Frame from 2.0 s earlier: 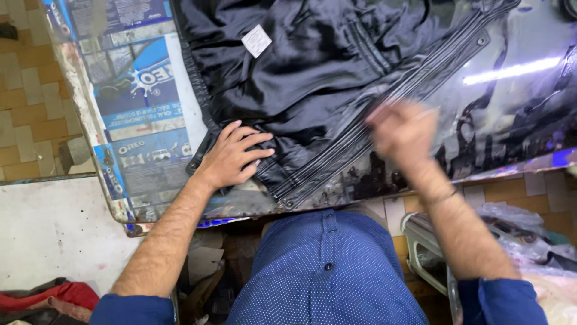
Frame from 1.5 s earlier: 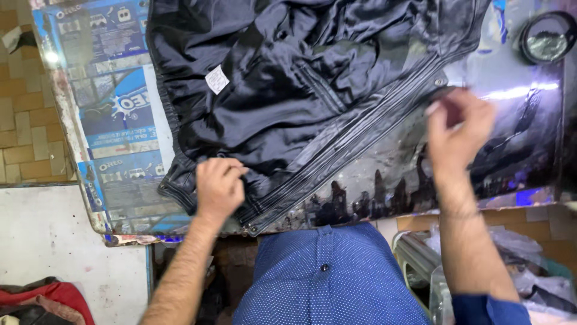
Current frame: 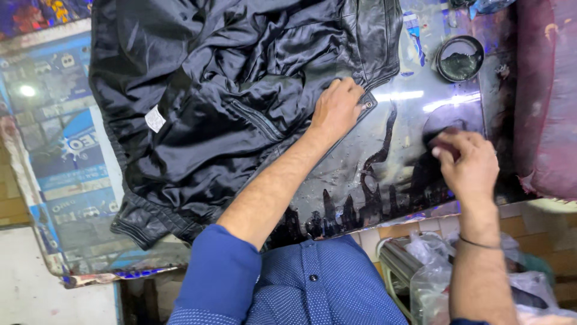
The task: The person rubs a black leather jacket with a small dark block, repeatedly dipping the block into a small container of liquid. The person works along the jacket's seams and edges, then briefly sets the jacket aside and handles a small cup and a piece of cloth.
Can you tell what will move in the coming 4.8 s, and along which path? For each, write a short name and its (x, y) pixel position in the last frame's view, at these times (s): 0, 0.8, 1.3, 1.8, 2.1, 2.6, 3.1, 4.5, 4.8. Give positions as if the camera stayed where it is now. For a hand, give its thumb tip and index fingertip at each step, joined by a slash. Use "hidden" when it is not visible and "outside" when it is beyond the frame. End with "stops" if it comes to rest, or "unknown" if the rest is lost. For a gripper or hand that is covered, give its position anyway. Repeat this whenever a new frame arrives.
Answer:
small maroon and black sponge block: (444, 144) (367, 105) (412, 77) (418, 90) (402, 56) (429, 89) (387, 105) stops
left hand: (362, 108)/(362, 94) (346, 89)/(355, 83) (337, 112)/(357, 89) (336, 107)/(343, 95) (327, 117)/(345, 83) (336, 106)/(359, 73) (345, 96)/(358, 72) (330, 120)/(348, 96) (318, 109)/(327, 102)
right hand: (445, 150)/(452, 139) (362, 113)/(376, 98) (431, 84)/(430, 61) (438, 100)/(428, 80) (423, 68)/(427, 44) (452, 102)/(444, 76) (407, 113)/(397, 96) (413, 117)/(408, 99) (413, 113)/(405, 98)

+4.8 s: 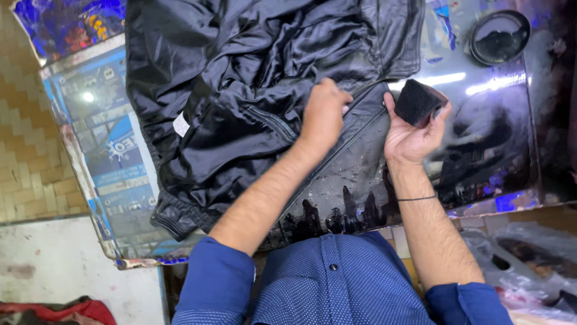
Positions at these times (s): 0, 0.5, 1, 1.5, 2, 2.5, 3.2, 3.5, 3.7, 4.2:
small maroon and black sponge block: (419, 103) (443, 83) (403, 36) (404, 91) (428, 70) (404, 101) (378, 88) (375, 91) (394, 87) (393, 103)
left hand: (341, 106)/(349, 98) (357, 121)/(359, 95) (360, 134)/(374, 92) (357, 124)/(374, 61) (359, 125)/(375, 58) (358, 108)/(373, 67) (344, 101)/(332, 56) (344, 102)/(332, 57) (350, 112)/(346, 68) (315, 144)/(304, 113)
right hand: (445, 108)/(437, 90) (468, 93)/(455, 69) (440, 26)/(429, 8) (393, 99)/(408, 86) (410, 76)/(418, 62) (390, 109)/(407, 94) (374, 92)/(383, 85) (374, 93)/(382, 86) (385, 92)/(393, 82) (377, 110)/(393, 98)

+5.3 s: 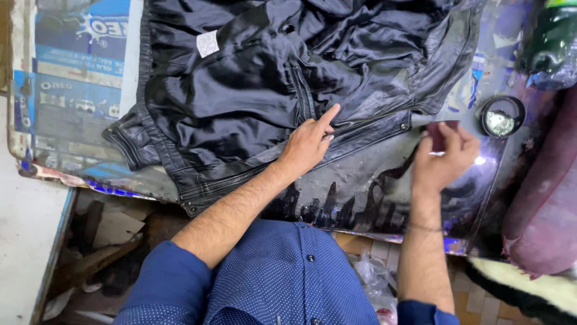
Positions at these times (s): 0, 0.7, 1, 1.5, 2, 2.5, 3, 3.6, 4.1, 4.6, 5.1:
small maroon and black sponge block: (442, 135) (386, 137) (395, 140) (343, 140) (332, 150) (325, 146) (353, 170) (370, 148) (411, 132) (449, 203) (482, 179)
left hand: (327, 139)/(336, 104) (330, 136)/(336, 131) (305, 156)/(327, 141) (300, 145)/(300, 132) (292, 148)/(305, 121) (289, 149)/(304, 116) (287, 170)/(298, 155) (282, 179)/(293, 159) (283, 177)/(295, 161) (315, 162)/(338, 149) (347, 143)/(374, 114)
right hand: (419, 135)/(425, 128) (391, 137)/(398, 132) (383, 145)/(393, 135) (340, 146)/(335, 143) (329, 155)/(327, 148) (316, 157)/(314, 150) (334, 171)/(344, 164) (359, 149)/(357, 140) (398, 138)/(406, 132) (440, 200)/(452, 194) (469, 174)/(484, 172)

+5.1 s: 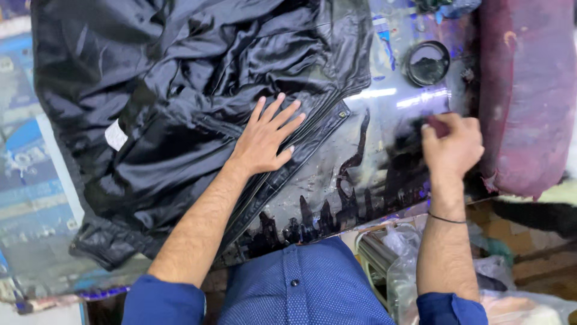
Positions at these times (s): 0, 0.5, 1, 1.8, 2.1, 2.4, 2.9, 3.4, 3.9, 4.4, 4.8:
black leather jacket: (198, 104) (201, 109) (206, 101) (213, 88) (213, 97) (211, 101) (212, 99) (214, 106) (209, 127) (204, 134) (207, 136)
small maroon and black sponge block: (437, 126) (443, 98) (412, 119) (405, 169) (379, 181) (328, 159) (315, 157) (310, 175) (308, 152) (286, 163) (280, 187)
left hand: (292, 153)/(302, 115) (292, 140)/(304, 103) (294, 113)/(310, 70) (314, 88)/(317, 54) (286, 186)/(282, 172) (269, 186)/(268, 169) (255, 189)/(258, 182) (254, 207)/(256, 186) (261, 228)/(259, 205) (264, 227)/(262, 205) (255, 232)/(255, 222)
right hand: (424, 126)/(436, 119) (430, 99)/(445, 92) (417, 123)/(416, 117) (401, 178)/(402, 171) (378, 188)/(388, 170) (343, 167)/(340, 148) (329, 163)/(332, 146) (309, 178)/(322, 164) (292, 166)/(286, 161) (278, 176)/(270, 173) (286, 194)/(280, 185)

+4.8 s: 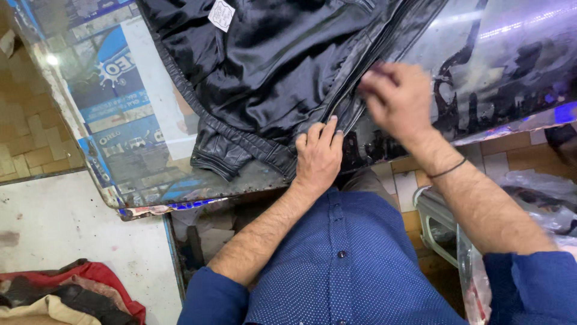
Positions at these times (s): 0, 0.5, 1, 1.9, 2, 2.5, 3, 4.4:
black leather jacket: (288, 27) (289, 30) (288, 31) (293, 36) (292, 37) (291, 39) (292, 23) outside
small maroon and black sponge block: (373, 81) (395, 80) (333, 116) (325, 149) (350, 127) (385, 98) (320, 147) outside
left hand: (337, 143)/(337, 132) (327, 150)/(330, 134) (324, 155)/(317, 113) (307, 165)/(302, 138) (308, 169)/(299, 137) (309, 172)/(300, 136) (307, 172)/(300, 136) (357, 105)/(354, 82)
right hand: (379, 91)/(375, 76) (381, 101)/(380, 88) (340, 121)/(336, 109) (334, 146)/(329, 135) (346, 137)/(338, 126) (374, 110)/(375, 97) (331, 146)/(320, 143) outside

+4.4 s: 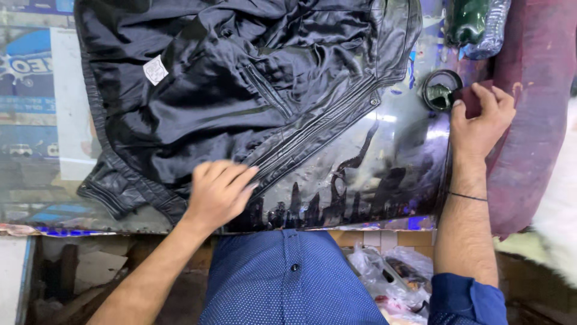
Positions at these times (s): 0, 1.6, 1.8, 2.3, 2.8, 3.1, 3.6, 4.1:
black leather jacket: (243, 72) (236, 51) (237, 52) (229, 66) (212, 84) (205, 95) (205, 86) (202, 91)
small maroon and black sponge block: (472, 97) (409, 172) (412, 172) (395, 180) (276, 224) (212, 211) (200, 204) (194, 213)
left hand: (253, 189)/(253, 171) (310, 41)/(315, 26) (266, 136)/(266, 129) (214, 208)/(213, 184) (197, 194)/(201, 174) (192, 199)/(194, 169) stops
right hand: (461, 110)/(475, 94) (417, 185)/(409, 177) (412, 180)/(408, 176) (388, 189)/(393, 180) (272, 226)/(281, 209) (204, 218)/(209, 208) (201, 208)/(198, 200) (200, 210)/(194, 204)

